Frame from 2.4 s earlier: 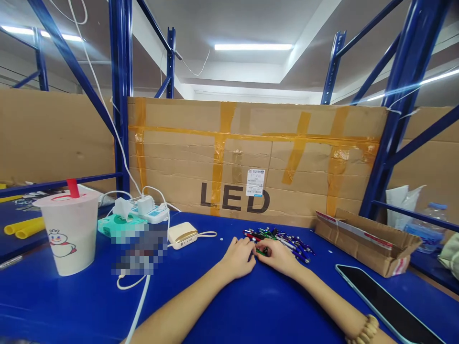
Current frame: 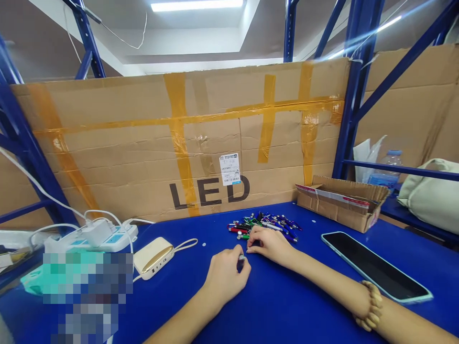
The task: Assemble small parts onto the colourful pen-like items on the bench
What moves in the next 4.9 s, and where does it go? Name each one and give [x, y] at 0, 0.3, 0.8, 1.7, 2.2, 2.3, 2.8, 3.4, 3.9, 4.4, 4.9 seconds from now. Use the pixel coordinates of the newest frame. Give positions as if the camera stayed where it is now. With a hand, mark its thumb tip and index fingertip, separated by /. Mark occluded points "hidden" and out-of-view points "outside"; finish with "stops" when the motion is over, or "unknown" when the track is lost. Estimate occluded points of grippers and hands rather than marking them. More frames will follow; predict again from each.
bunch of metallic coloured pens: [240, 262] [237, 256] [233, 253] stops
left hand: [242, 260]/[243, 263] [239, 253]/[239, 262] [236, 256]/[238, 258] [231, 250]/[229, 253] [234, 253]/[234, 256] stops
right hand: [247, 250]/[248, 249] [246, 240]/[242, 241] [242, 252]/[238, 253] [243, 248]/[234, 234] [242, 247]/[241, 247] [241, 248]/[242, 247] [241, 251]/[242, 250] [240, 236]/[241, 236] [238, 243]/[234, 241] [236, 247]/[235, 248] [240, 242]/[235, 242]

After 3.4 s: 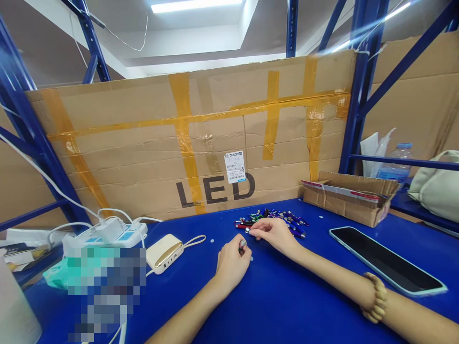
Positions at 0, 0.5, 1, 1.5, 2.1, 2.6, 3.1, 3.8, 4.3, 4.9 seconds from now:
bunch of metallic coloured pens: [242, 247] [242, 246] [240, 246] [240, 245] [240, 247] [241, 245] [241, 243] [247, 256] [244, 248] [240, 243]
left hand: [243, 249]/[244, 251] [243, 249]/[245, 251] [242, 247]/[244, 251] [241, 247]/[243, 250] [242, 249]/[242, 251] [244, 248]/[243, 250] [243, 244]/[242, 246] [251, 259]/[248, 258] [248, 249]/[247, 253] [245, 242]/[242, 246]
right hand: [248, 231]/[249, 231] [247, 237]/[242, 236] [245, 241]/[243, 242] [248, 237]/[243, 236] [260, 238]/[255, 238] [251, 240]/[244, 232] [253, 236]/[245, 229] [253, 243]/[252, 241] [251, 245]/[250, 243] [254, 249]/[255, 248]

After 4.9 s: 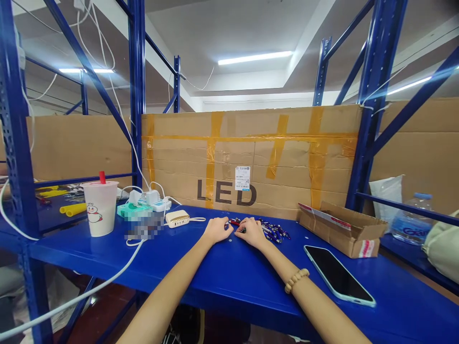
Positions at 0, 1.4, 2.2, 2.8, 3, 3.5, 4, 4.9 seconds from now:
bunch of metallic coloured pens: [227, 226] [230, 225] [230, 222] [221, 215] [226, 219] [233, 223] [237, 230] [237, 228]
left hand: [230, 225]/[228, 229] [232, 225]/[232, 228] [231, 225]/[232, 228] [226, 215]/[222, 220] [231, 220]/[226, 224] [238, 226]/[234, 232] [238, 232]/[238, 238] [239, 230]/[240, 235]
right hand: [235, 232]/[237, 234] [234, 221]/[234, 221] [232, 222]/[230, 224] [242, 230]/[245, 230] [243, 229]/[244, 232] [235, 220]/[234, 221] [237, 227]/[237, 233] [237, 221]/[240, 231]

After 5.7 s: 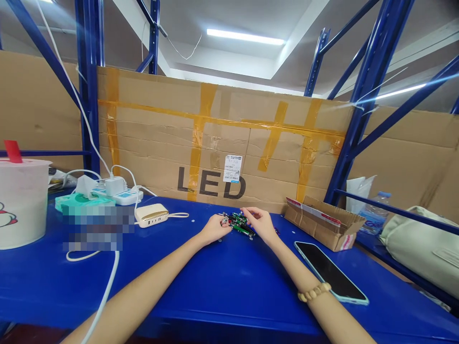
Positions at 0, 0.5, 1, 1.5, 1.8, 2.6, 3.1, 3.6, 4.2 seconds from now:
left hand: [228, 227]/[222, 226] [226, 232]/[228, 234] [226, 231]/[228, 236] [228, 230]/[230, 235] [228, 228]/[232, 233] [229, 228]/[233, 233] [219, 222]/[221, 226] stops
right hand: [243, 210]/[240, 212] [231, 222]/[231, 226] [228, 223]/[229, 227] [230, 217]/[229, 226] [230, 219]/[228, 224] [229, 225]/[231, 231] [252, 214]/[249, 212] [239, 222]/[237, 212] [236, 226]/[239, 226]

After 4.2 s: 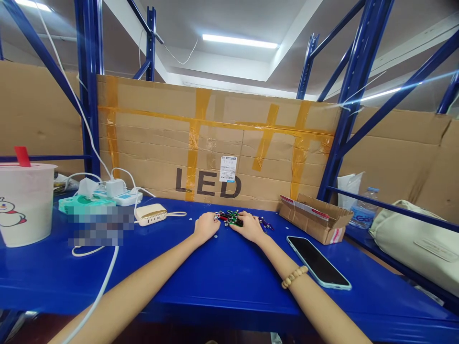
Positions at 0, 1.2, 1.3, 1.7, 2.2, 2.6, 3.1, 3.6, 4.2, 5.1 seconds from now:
bunch of metallic coloured pens: [217, 218] [217, 215] [218, 216] [218, 214] [220, 219] [220, 217] [219, 216] [197, 211] [189, 209] [187, 210]
green metallic pen: [237, 223] [229, 220] [229, 222] [229, 220] [231, 212] [223, 215] [222, 214] hidden hidden hidden
dark green pen with silver tip: hidden hidden hidden hidden hidden hidden hidden hidden [237, 226] [226, 216]
left hand: [214, 221]/[215, 225] [230, 212]/[218, 215] [230, 214]/[219, 216] [230, 213]/[219, 215] [226, 221]/[218, 222] [227, 227]/[219, 225] [226, 222]/[217, 222] [195, 215]/[197, 208] [201, 214]/[193, 209] [224, 219]/[225, 219]
right hand: [231, 223]/[234, 223] [225, 221]/[220, 223] [225, 224]/[221, 229] [226, 223]/[227, 232] [233, 208]/[228, 212] [225, 215]/[219, 213] [225, 217]/[220, 215] [231, 219]/[227, 213] [238, 223]/[238, 223] [229, 217]/[228, 213]

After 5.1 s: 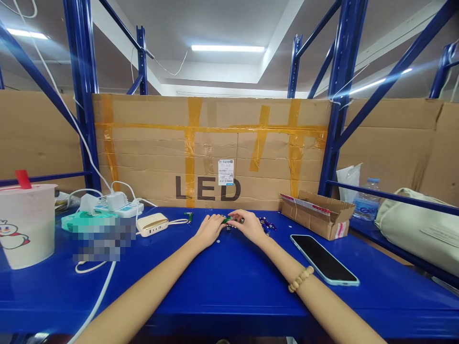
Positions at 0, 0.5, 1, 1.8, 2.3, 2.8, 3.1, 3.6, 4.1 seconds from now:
dark green pen with silver tip: [227, 220] [218, 223] [219, 230] stops
left hand: [225, 223]/[226, 223] [219, 224]/[218, 224] [224, 231]/[221, 235] stops
right hand: [229, 221]/[228, 217] [229, 230]/[226, 225] [236, 229]/[230, 230] [236, 230]/[232, 229] [237, 232]/[232, 228] [236, 232]/[233, 229] [236, 232]/[233, 231] [237, 232]/[231, 233] [234, 231]/[230, 228]

